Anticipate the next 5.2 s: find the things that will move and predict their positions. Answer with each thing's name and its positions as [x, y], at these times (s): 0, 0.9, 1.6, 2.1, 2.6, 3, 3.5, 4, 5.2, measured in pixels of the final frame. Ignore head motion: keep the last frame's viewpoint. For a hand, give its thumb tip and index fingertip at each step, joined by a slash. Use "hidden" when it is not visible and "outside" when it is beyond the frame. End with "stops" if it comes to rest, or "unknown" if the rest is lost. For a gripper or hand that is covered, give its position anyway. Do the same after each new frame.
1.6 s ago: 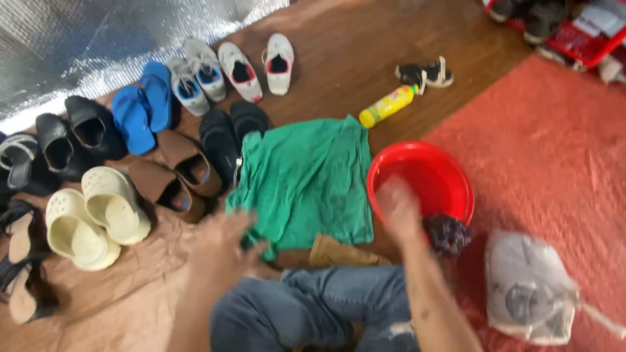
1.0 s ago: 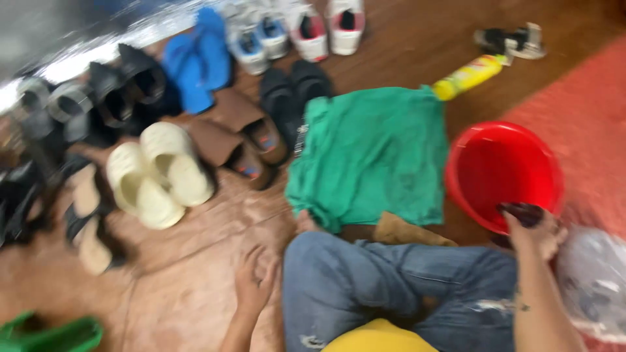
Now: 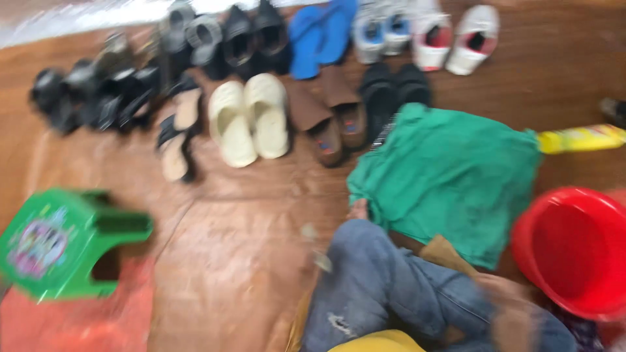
black two-strap slide sandal: [413, 88] [413, 88] [408, 84] [411, 118] [438, 199] [431, 182] [398, 182] [394, 179] [399, 176]
pale toothbrush: [325, 325] [582, 285] [572, 303] [551, 272] [560, 268] [550, 262] [551, 264] [543, 271] [544, 247]
right hand: [483, 298]/[440, 287] [558, 285]/[553, 278] [583, 287]/[587, 286] [543, 277]/[554, 279] [557, 277]/[559, 272] [566, 282]/[558, 279] [566, 281]/[559, 280] [544, 285]/[543, 281] [543, 277]/[541, 277]

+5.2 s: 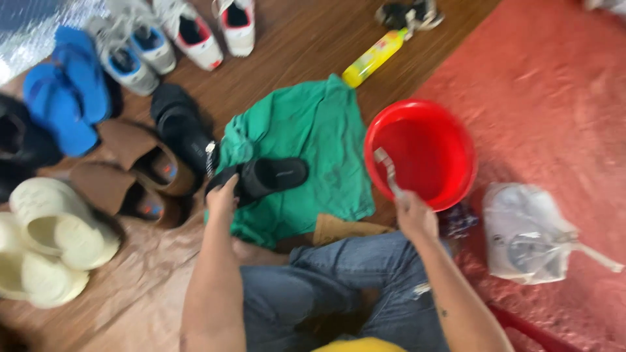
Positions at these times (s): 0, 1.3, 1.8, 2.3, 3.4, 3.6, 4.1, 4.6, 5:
black two-strap slide sandal: [260, 179] [271, 211] stops
pale toothbrush: [389, 173] [388, 178] [293, 214] [321, 196] [297, 205] [325, 199] [302, 207] [329, 199] [307, 200]
left hand: [236, 178]/[229, 186] [283, 221]/[276, 236] [276, 213]/[279, 227] [272, 215]/[272, 226] [280, 217]/[267, 223] [280, 219]/[269, 228] [277, 219]/[268, 226] [276, 220]/[265, 226] [276, 217]/[263, 223]
right hand: [400, 200]/[402, 197] [386, 206]/[390, 199] [310, 235]/[309, 223] [323, 224]/[319, 203] [319, 230]/[311, 208] [327, 226]/[321, 208] [322, 226]/[313, 210] [336, 226]/[326, 209] [324, 230]/[316, 212]

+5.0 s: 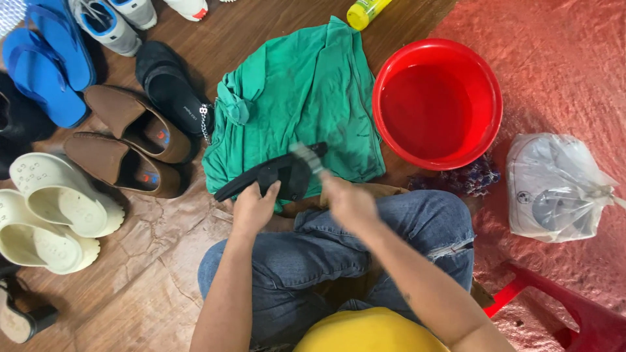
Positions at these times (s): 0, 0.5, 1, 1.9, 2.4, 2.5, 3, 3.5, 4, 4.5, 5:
pale toothbrush: [312, 161] [310, 170] [318, 171] [310, 170] [303, 174] [300, 172] [308, 169] [314, 167] [318, 155] [322, 153] [296, 164]
left hand: [279, 181]/[267, 188] [287, 191]/[271, 181] [292, 193]/[278, 177] [277, 177]/[262, 188] [274, 175]/[260, 193] [273, 173]/[260, 189] [274, 173]/[265, 189] [286, 179]/[273, 176] [281, 180]/[274, 181] [282, 180]/[274, 182] [287, 185]/[276, 188]
right hand: [331, 193]/[322, 174] [334, 198]/[325, 178] [340, 198]/[332, 181] [328, 200]/[318, 177] [323, 195]/[321, 185] [323, 192]/[324, 192] [331, 191]/[318, 171] [331, 186]/[327, 177] [340, 179]/[331, 161] [334, 179]/[326, 165] [324, 185]/[316, 172]

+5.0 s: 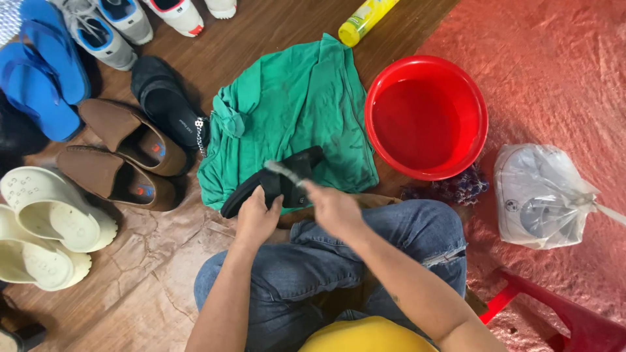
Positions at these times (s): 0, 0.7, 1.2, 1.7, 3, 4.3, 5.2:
pale toothbrush: [289, 175] [282, 177] [320, 167] [291, 181] [321, 161] [279, 185] [324, 164]
right hand: [317, 196]/[308, 183] [313, 197]/[304, 182] [328, 197]/[321, 179] [318, 206]/[310, 189] [328, 186]/[322, 174] [305, 199]/[301, 189] [331, 189]/[331, 186]

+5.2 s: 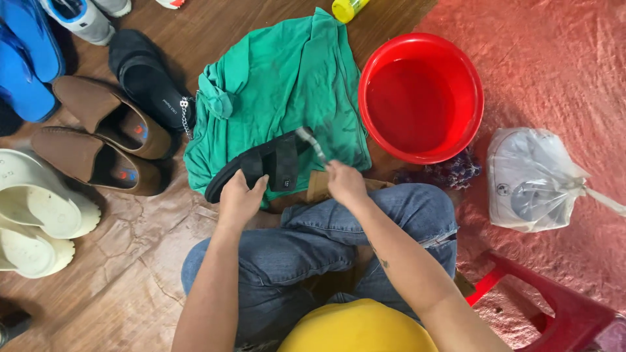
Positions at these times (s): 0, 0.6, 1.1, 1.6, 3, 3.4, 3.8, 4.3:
black two-strap slide sandal: [260, 165] [260, 163] [269, 171] [279, 156] stops
pale toothbrush: [316, 148] [307, 152] [396, 112] [409, 134] [400, 153] [312, 159] [300, 165] [299, 165]
left hand: [264, 176]/[253, 182] [260, 171]/[260, 187] [260, 165]/[260, 181] [269, 161]/[240, 151] [295, 178]/[285, 176] [291, 181]/[276, 169] stops
right hand: [322, 173]/[323, 170] [329, 169]/[324, 162] [405, 144]/[404, 135] [423, 150]/[422, 142] [416, 168]/[416, 162] [333, 179]/[334, 171] [326, 173]/[325, 168] [323, 176]/[322, 172]

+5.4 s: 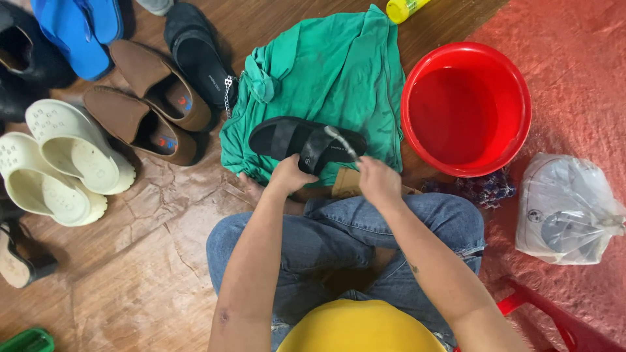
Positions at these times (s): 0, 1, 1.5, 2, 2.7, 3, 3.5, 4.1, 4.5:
pale toothbrush: [345, 145] [357, 148] [350, 143] [324, 137] [322, 146] [325, 135] [310, 155] [370, 135] [338, 144]
left hand: [314, 180]/[301, 162] [307, 147]/[290, 133] [311, 156]/[294, 132] [285, 119]/[296, 131] [305, 123]/[305, 135] [315, 140]/[296, 136] [291, 144]/[289, 136] [312, 125]/[305, 140] [307, 127]/[307, 135]
right hand: [356, 166]/[357, 161] [372, 165]/[371, 162] [366, 163]/[364, 157] [345, 156]/[333, 142] [347, 161]/[337, 147] [342, 154]/[335, 143] [330, 170]/[323, 155] [381, 154]/[372, 148] [356, 166]/[351, 168]

